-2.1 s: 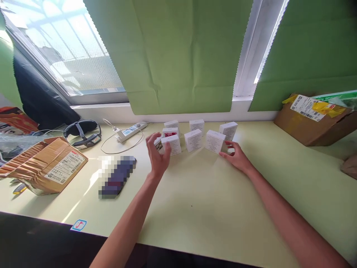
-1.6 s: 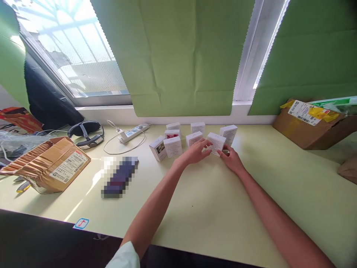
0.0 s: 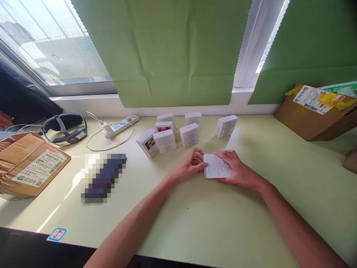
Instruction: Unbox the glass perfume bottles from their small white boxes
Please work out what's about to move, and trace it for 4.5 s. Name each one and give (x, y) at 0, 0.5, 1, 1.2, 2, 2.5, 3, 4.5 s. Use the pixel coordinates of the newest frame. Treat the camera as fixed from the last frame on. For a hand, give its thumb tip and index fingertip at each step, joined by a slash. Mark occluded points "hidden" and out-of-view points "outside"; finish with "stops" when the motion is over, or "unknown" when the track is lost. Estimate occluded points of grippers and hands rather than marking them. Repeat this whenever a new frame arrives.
white perfume box with printed text: (218, 166) (219, 165) (221, 161) (222, 161) (222, 160) (221, 160) (262, 146) (281, 140)
white folded cardboard insert: hidden hidden hidden hidden hidden hidden (207, 153) (240, 145)
left hand: (209, 164)/(204, 158) (208, 166)/(200, 162) (208, 162)/(204, 163) (207, 162)/(204, 164) (207, 165)/(205, 167) (206, 162)/(203, 168) (194, 159)/(192, 156) (210, 164)/(212, 158)
right hand: (217, 180)/(211, 156) (219, 176)/(214, 154) (220, 171)/(217, 150) (219, 171)/(217, 149) (221, 171)/(217, 147) (220, 173)/(217, 147) (255, 154)/(268, 134) (214, 174)/(209, 172)

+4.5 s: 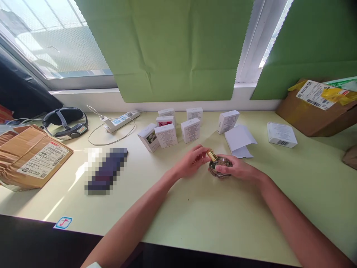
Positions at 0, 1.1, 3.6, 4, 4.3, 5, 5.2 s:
white perfume box with white blossoms picture: (191, 130) (191, 130) (192, 129) (196, 121) (215, 133) (199, 169) (198, 168)
round glass perfume bottle with gold neck: (221, 166) (225, 150) stops
left hand: (211, 158)/(213, 152) (202, 147)/(202, 147) (195, 123)/(194, 110) (193, 119)/(196, 111) (207, 121)/(215, 111) (193, 153)/(197, 147) (192, 154)/(196, 148)
right hand: (215, 166)/(209, 166) (218, 152)/(218, 145) (268, 110)/(262, 103) (236, 138)/(233, 125) unknown

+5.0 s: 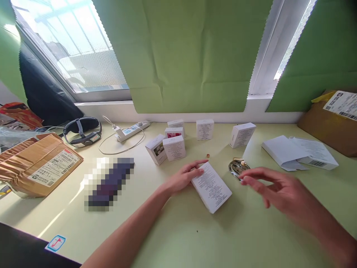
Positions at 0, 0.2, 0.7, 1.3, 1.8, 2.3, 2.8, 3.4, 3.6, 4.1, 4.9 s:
white perfume box with white blossoms picture: (211, 187) (209, 186) (210, 185) (224, 177) (229, 180) (233, 177) (235, 173) (243, 172) (251, 174) (301, 170) (229, 177)
round glass perfume bottle with gold neck: (240, 169) (240, 169) (257, 161) (262, 156) stops
white folded cardboard insert: hidden hidden hidden hidden hidden hidden hidden (215, 172) (216, 174) (218, 179) (206, 205)
left hand: (204, 169)/(208, 161) (202, 170)/(207, 162) (203, 168)/(207, 162) (212, 172)/(210, 160) (219, 182)/(211, 173) (210, 176)/(211, 173) (215, 177)/(209, 177) (199, 172)/(197, 174) (201, 174)/(199, 174) (199, 179)/(209, 163) (222, 198)/(220, 163)
right hand: (246, 178)/(244, 175) (248, 174)/(253, 169) (257, 166)/(262, 163) (235, 168)/(233, 166) (240, 164)/(233, 159) (243, 160)/(236, 155) (247, 159)/(239, 154) (249, 159)/(246, 155) (254, 161)/(252, 155) (299, 159)/(289, 143) (246, 183)/(241, 157)

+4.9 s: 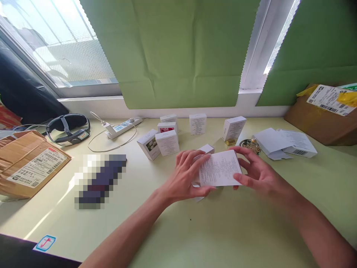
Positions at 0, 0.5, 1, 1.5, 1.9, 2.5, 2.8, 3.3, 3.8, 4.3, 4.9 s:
white perfume box with white blossoms picture: (219, 169) (217, 172) (218, 168) (211, 178) (210, 180) (207, 171) (224, 169) (246, 112) stops
white folded cardboard insert: (205, 150) (205, 150) (205, 150) (205, 150) (205, 150) (205, 150) (205, 150) (208, 166) (201, 176) (213, 144) (214, 142)
round glass perfume bottle with silver neck: hidden (217, 181) (217, 181) (217, 181) (217, 181) (217, 181) (217, 181) (217, 181) (232, 182) (268, 183) (225, 189)
silver bottle cap: hidden hidden hidden hidden hidden hidden hidden hidden (218, 183) (263, 160) (211, 184)
left hand: (213, 189)/(211, 156) (207, 179)/(210, 168) (199, 165)/(202, 155) (198, 163)/(204, 159) (200, 166)/(205, 161) (193, 156)/(199, 156) (192, 157)/(196, 147) (210, 184)/(214, 180) (183, 158)/(188, 147) (190, 152)/(190, 144) (215, 188)/(220, 183)
right hand: (235, 174)/(230, 150) (232, 178)/(226, 162) (238, 164)/(223, 162) (236, 181)/(225, 159) (230, 185)/(220, 162) (238, 168)/(229, 152) (250, 160)/(248, 153) unknown

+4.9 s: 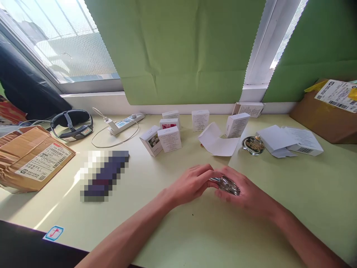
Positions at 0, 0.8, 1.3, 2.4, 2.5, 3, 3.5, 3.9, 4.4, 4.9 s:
white perfume box with white flower on dark green picture: (170, 138) (170, 138) (170, 138) (172, 137) (171, 136) (187, 151) (229, 176) (230, 178) (230, 181) (231, 178)
round glass perfume bottle with silver neck: (228, 185) (226, 175) (221, 176) (241, 154) (242, 154) (236, 147) stops
silver bottle cap: (214, 180) (208, 154) stops
left hand: (217, 184)/(222, 179) (213, 176)/(216, 165) (213, 169)/(209, 175) (177, 137)/(178, 125) (176, 135)/(178, 125) (191, 142)/(188, 132) (212, 164)/(211, 161) (217, 172)/(209, 166) (217, 177)/(210, 168) (221, 185)/(217, 165)
right hand: (216, 189)/(211, 181) (216, 180)/(215, 162) (211, 182)/(211, 167) (239, 153)/(243, 146) (239, 153)/(244, 147) (229, 168)/(226, 158) (231, 167)/(223, 160) (234, 171)/(224, 160) (233, 178)/(224, 161) (241, 189)/(229, 156)

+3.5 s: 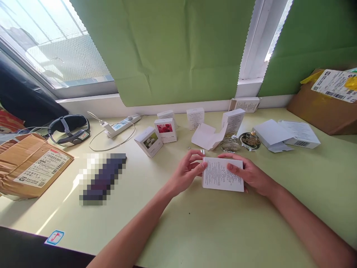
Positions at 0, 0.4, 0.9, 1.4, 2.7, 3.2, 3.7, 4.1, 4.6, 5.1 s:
white perfume box with white flower on dark green picture: (223, 174) (225, 175) (224, 179) (225, 176) (226, 175) (228, 175) (229, 177) (230, 177) (236, 184) (229, 184)
left hand: (206, 163)/(205, 159) (210, 171)/(204, 164) (211, 175)/(204, 167) (216, 183)/(212, 163) (217, 195)/(211, 158) (218, 194)/(213, 162) (218, 198)/(215, 165) (215, 200)/(217, 162) (211, 180)/(208, 160) (201, 160)/(205, 166)
right hand: (225, 165)/(219, 158) (228, 168)/(220, 157) (227, 175)/(219, 159) (235, 186)/(224, 153) (228, 195)/(218, 159) (232, 194)/(221, 157) (234, 197)/(221, 158) (235, 196)/(221, 157) (241, 191)/(224, 157) (237, 167)/(227, 157)

